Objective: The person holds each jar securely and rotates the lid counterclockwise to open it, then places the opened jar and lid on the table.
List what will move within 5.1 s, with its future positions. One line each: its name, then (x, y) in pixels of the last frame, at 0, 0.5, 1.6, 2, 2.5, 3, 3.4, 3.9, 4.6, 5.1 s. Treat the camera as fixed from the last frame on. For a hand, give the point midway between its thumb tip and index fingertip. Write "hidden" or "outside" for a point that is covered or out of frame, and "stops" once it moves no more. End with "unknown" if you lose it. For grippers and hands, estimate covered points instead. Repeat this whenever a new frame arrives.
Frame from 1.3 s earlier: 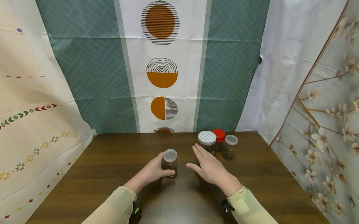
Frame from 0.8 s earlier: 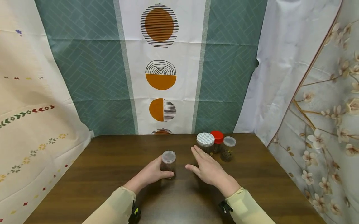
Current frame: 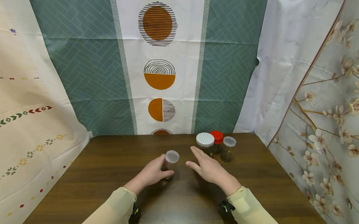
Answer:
small translucent plastic lid: (172, 156) (175, 158) (179, 161) stops
right hand: (187, 156) (186, 153) (177, 156) (175, 159) (174, 160) (174, 160) stops

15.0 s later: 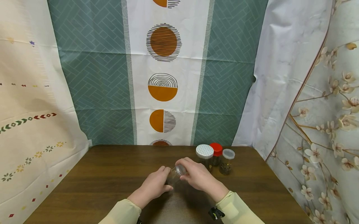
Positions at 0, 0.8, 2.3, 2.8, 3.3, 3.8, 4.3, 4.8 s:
small clear spice jar: (173, 176) (172, 176) (174, 176) (173, 176) (173, 176) (171, 175) (168, 175) (163, 174)
left hand: (170, 182) (170, 182) (170, 182) (170, 182) (170, 183) (169, 182) (166, 181) (162, 181)
right hand: (177, 173) (176, 167) (177, 172) (177, 171) (179, 170) (180, 168) (183, 169) (180, 176)

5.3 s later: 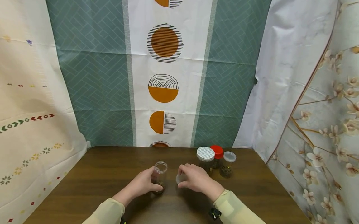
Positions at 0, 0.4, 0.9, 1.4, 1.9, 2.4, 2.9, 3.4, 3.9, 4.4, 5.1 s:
small clear spice jar: (160, 176) (152, 174) (144, 169) (140, 166) (136, 164) (135, 163) (131, 158) (126, 155) (125, 154) stops
small translucent plastic lid: (180, 179) (173, 177) (164, 175) (159, 172) (155, 170) (157, 170) (152, 165) (147, 161) (146, 161) stops
left hand: (160, 182) (152, 180) (144, 175) (140, 172) (135, 170) (134, 169) (130, 164) (125, 161) (124, 160) (124, 160) (120, 158)
right hand: (177, 182) (172, 182) (164, 179) (157, 177) (154, 175) (155, 179) (149, 175) (144, 171) (143, 170) (142, 171) (141, 168)

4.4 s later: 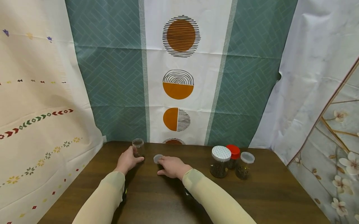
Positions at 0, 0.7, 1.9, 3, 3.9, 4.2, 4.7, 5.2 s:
left hand: (138, 156) (134, 154) (144, 153) (170, 167) (181, 169) (185, 169) (188, 169) (190, 169)
right hand: (156, 168) (155, 165) (168, 167) (192, 179) (215, 171) (222, 166) (223, 162) (221, 161)

